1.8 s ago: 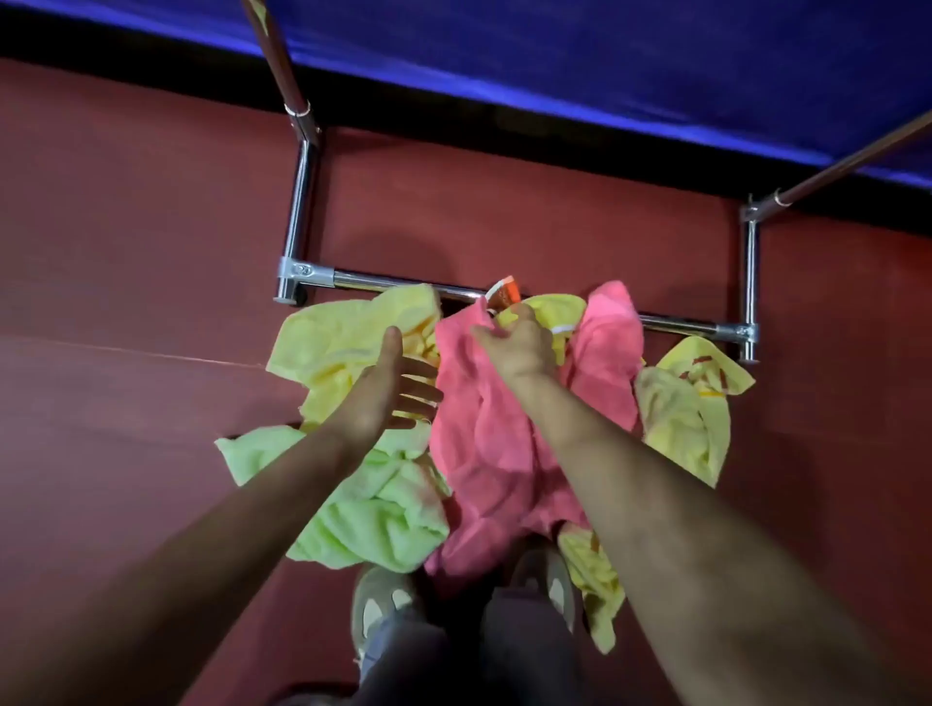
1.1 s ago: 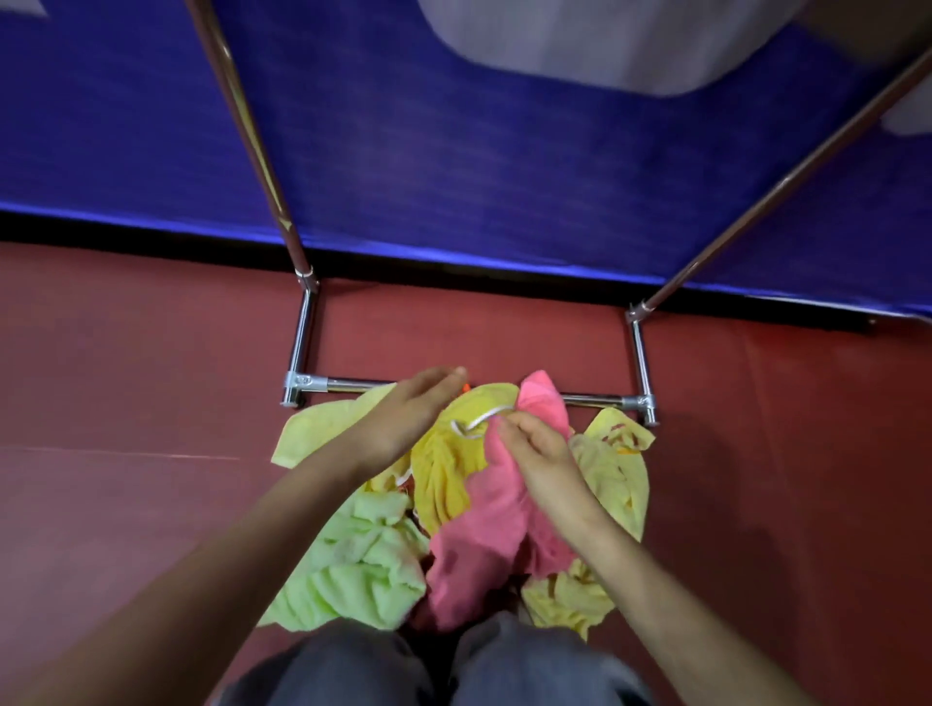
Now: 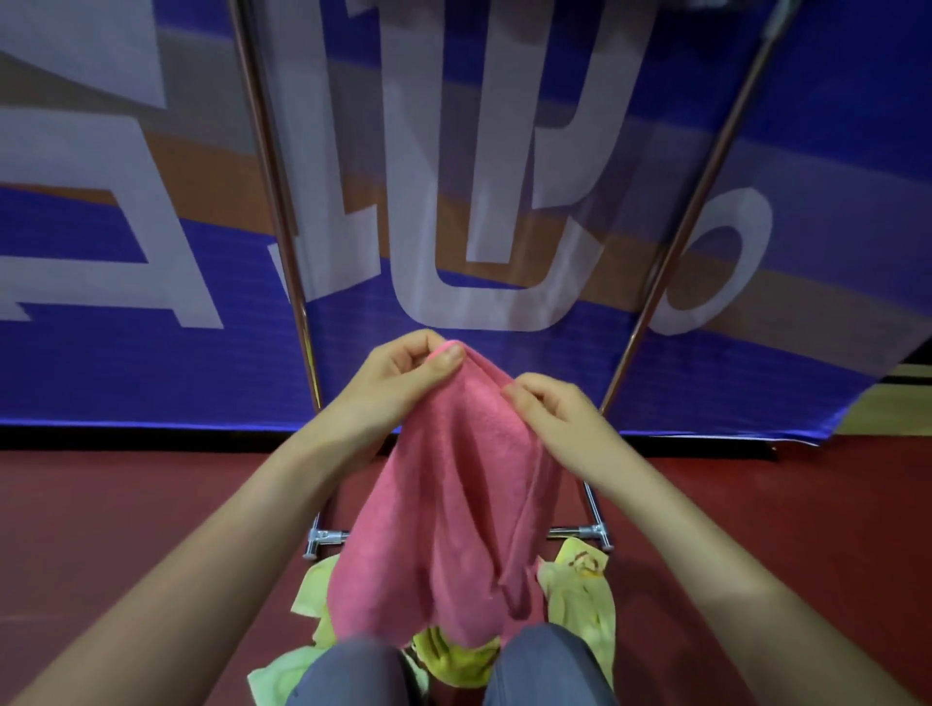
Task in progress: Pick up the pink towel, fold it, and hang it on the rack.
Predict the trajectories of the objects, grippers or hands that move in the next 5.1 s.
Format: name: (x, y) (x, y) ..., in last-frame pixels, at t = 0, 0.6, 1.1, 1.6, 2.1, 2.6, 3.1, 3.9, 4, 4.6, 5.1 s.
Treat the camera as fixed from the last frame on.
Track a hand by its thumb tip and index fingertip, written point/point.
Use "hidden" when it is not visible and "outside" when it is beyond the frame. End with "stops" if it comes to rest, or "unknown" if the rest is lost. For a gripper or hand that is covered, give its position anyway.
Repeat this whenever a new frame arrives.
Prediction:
pink towel: (454, 502) (494, 526) (543, 567) (577, 648) (541, 671) outside outside outside outside outside (497, 704)
left hand: (462, 342)/(457, 369) (494, 445)/(494, 423) (559, 454)/(564, 451) (583, 519)/(554, 416) (549, 475)/(577, 490) (585, 517)/(591, 534) (590, 546)/(598, 569) (441, 532)/(457, 561) (489, 556)/(515, 560) (485, 558)/(507, 564) (384, 518)/(392, 501)
right hand: (499, 385)/(506, 418) (527, 396)/(510, 412) (580, 427)/(557, 419) (581, 477)/(542, 491) (582, 677)/(608, 500) (586, 561)/(634, 603) (568, 528)/(571, 569) (542, 570)/(538, 610) (536, 558)/(531, 595) (548, 628)/(550, 659) (630, 579)/(599, 567)

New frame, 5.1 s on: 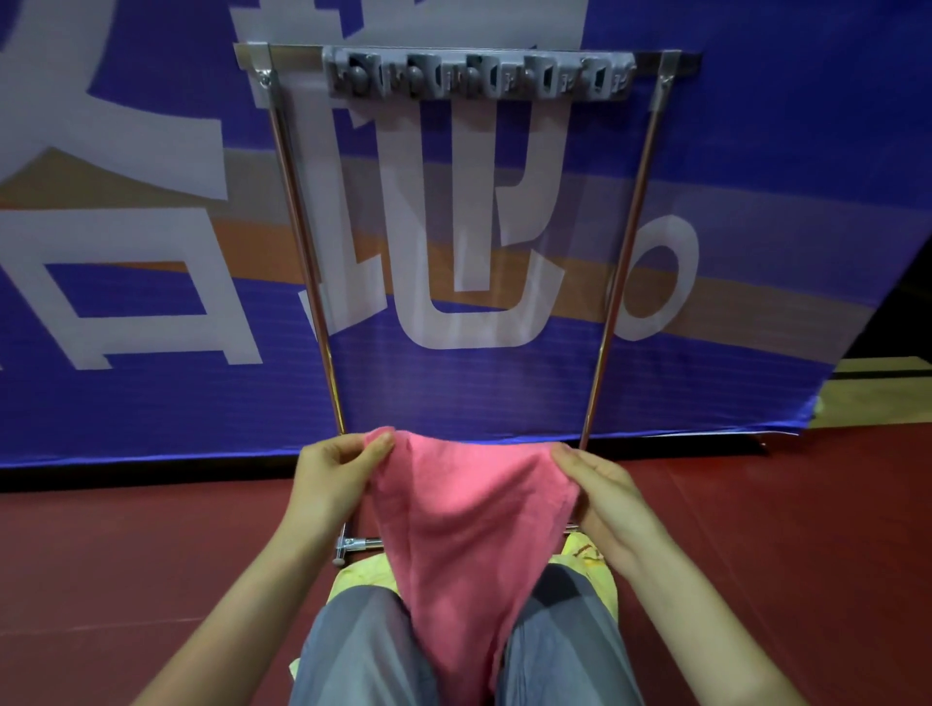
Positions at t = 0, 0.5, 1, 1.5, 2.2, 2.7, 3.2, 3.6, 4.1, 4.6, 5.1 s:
pink towel: (469, 539) (478, 563) (465, 572) (461, 565) (450, 538) (474, 507) (476, 498) (477, 519) (464, 563) (451, 548) (454, 543)
left hand: (393, 433)/(398, 427) (467, 457)/(485, 455) (486, 468)/(489, 457) (456, 454)/(467, 465) (406, 429)/(404, 440) (403, 398)/(385, 401) (392, 379)/(401, 379) (424, 396)/(443, 414) (477, 420)/(476, 433) (441, 432)/(461, 427) (443, 396)/(445, 402)
right hand: (545, 453)/(531, 455) (478, 450)/(461, 458) (477, 456)/(451, 468) (466, 485)/(469, 467) (536, 480)/(542, 495) (542, 382)/(554, 389) (537, 369)/(542, 372) (510, 378)/(520, 382) (474, 404)/(453, 418) (474, 448)/(470, 426) (468, 410)/(493, 383)

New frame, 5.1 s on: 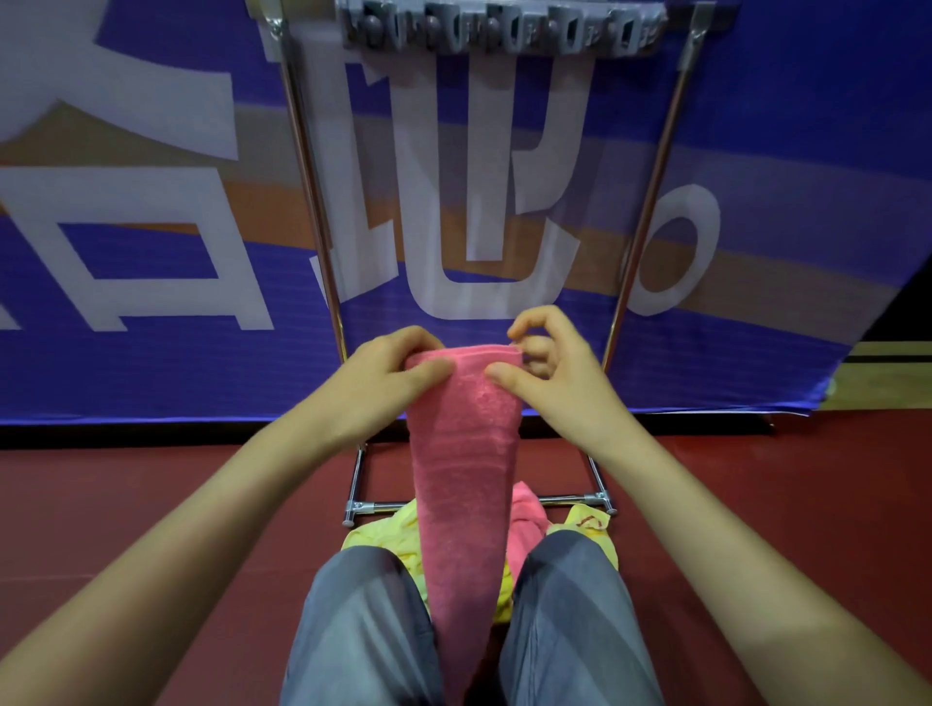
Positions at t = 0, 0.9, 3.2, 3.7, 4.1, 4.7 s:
pink towel: (465, 495) (441, 496) (516, 395) (494, 340) (458, 287) (410, 173)
left hand: (456, 353)/(458, 360) (470, 358)/(462, 366) (499, 253)/(545, 293) (471, 194)/(507, 262) (424, 159)/(462, 206) (395, 82)/(413, 94)
right hand: (482, 367)/(507, 340) (460, 438)/(450, 432) (495, 257)/(465, 284) (458, 243)/(442, 276) (453, 200)/(445, 251) (409, 80)/(396, 90)

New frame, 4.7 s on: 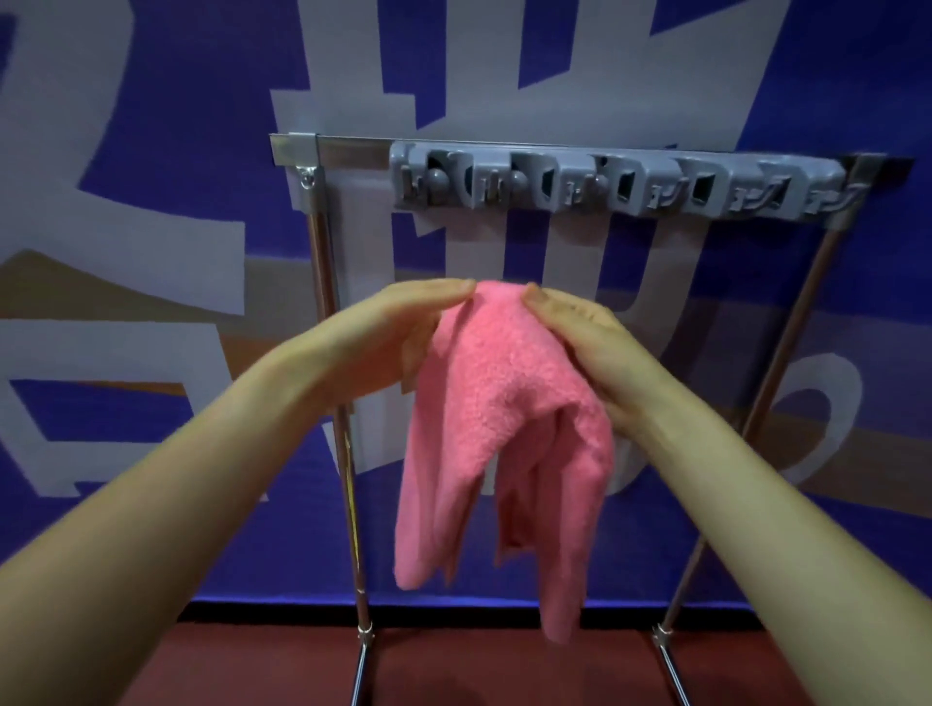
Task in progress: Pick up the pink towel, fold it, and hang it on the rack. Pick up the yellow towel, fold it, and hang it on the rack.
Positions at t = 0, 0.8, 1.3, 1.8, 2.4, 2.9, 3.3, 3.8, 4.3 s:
pink towel: (502, 429) (386, 286) outside stops
left hand: (487, 295)/(516, 312) (415, 187)/(426, 208) (380, 236)/(386, 220) (476, 628)/(485, 619) outside outside outside outside outside
right hand: (510, 289)/(484, 297) (400, 145)/(416, 179) (461, 261)/(436, 254) (551, 641)/(533, 642) outside outside outside (540, 683)/outside outside

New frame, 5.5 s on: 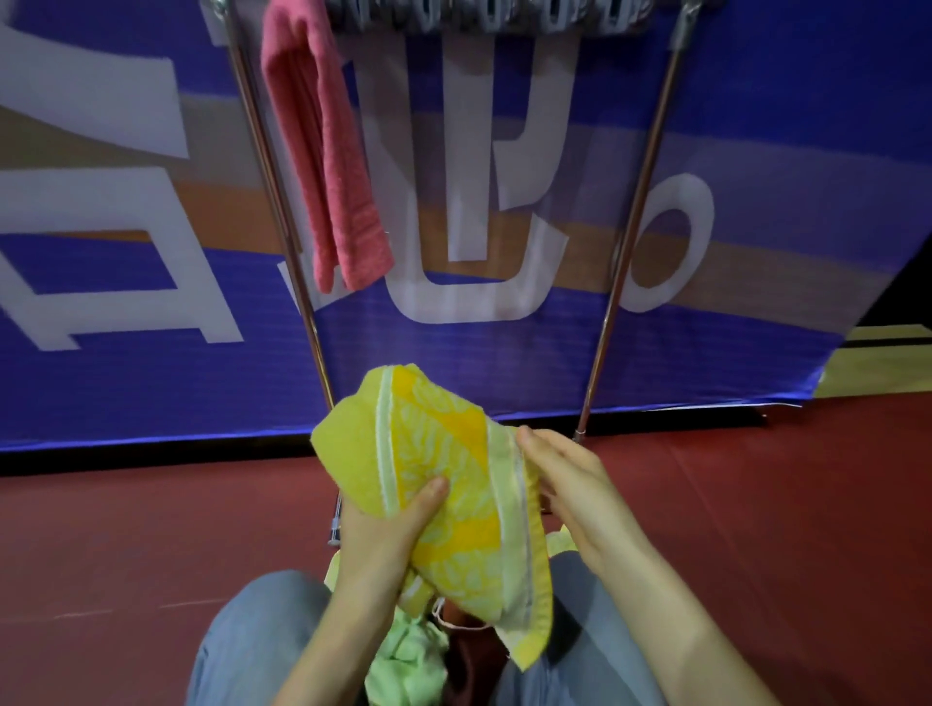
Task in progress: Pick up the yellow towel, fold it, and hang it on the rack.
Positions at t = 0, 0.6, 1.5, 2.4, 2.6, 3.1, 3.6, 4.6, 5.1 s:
yellow towel with white trim: (444, 495) (432, 691) (449, 671) (483, 644) (474, 655) (451, 639) (444, 606) (447, 663) (436, 680)
left hand: (456, 491)/(413, 438) (412, 458)/(447, 467) (416, 541)/(424, 550) (447, 503)/(457, 531) (497, 515)/(497, 509) (438, 504)/(442, 515) (369, 488)/(378, 508) (448, 521)/(471, 554) (443, 544)/(454, 562)
right hand: (510, 431)/(493, 445) (401, 520)/(400, 529) (486, 485)/(468, 494) (508, 499)/(511, 532) (476, 485)/(456, 510) (504, 581)/(480, 547) (530, 516)/(524, 524) (455, 556)/(450, 519) (453, 591)/(435, 544)

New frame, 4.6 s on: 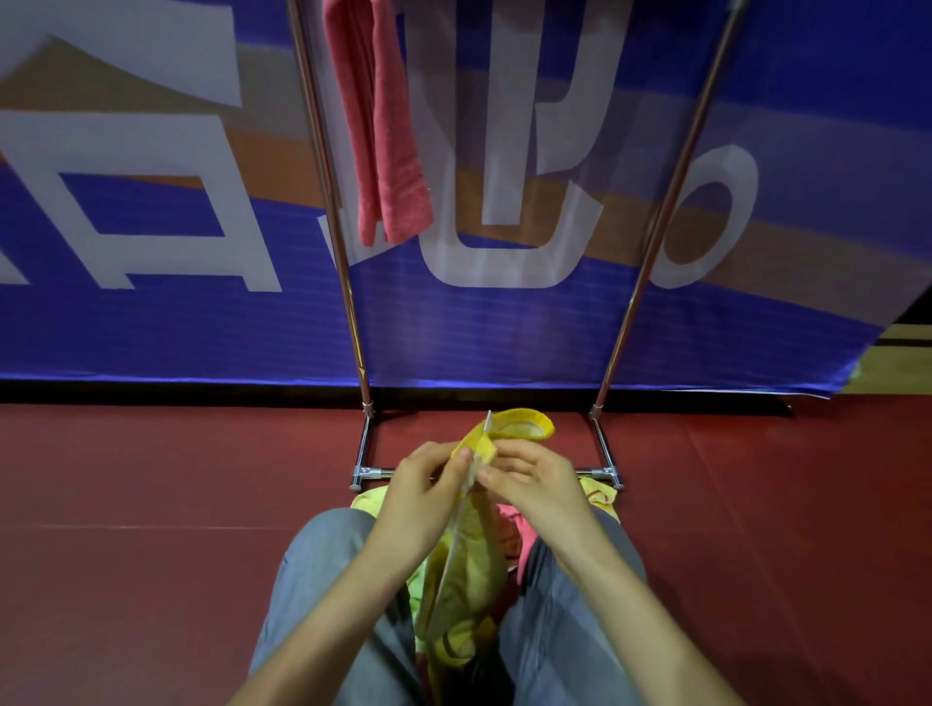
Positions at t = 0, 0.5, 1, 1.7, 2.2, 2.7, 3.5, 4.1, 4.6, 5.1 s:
yellow towel with white trim: (466, 546) (457, 555) (453, 553) (466, 480) (475, 469) (465, 496) (464, 460) (462, 449) (437, 419) (394, 435)
left hand: (472, 442)/(490, 473) (466, 462)/(475, 477) (443, 467)/(461, 464) (376, 390)/(390, 376) (395, 395)/(408, 392) (452, 379)/(460, 381) (459, 337)/(479, 314) (489, 323)/(444, 309) (441, 242)/(386, 265) (367, 283)/(323, 292)
right hand: (475, 475)/(472, 446) (471, 504)/(459, 460) (502, 488)/(502, 477) (533, 376)/(549, 347) (542, 353)/(547, 341) (469, 393)/(487, 369) (481, 370)/(485, 323) (467, 342)/(458, 329) (462, 487)/(454, 461) (462, 530)/(456, 523)

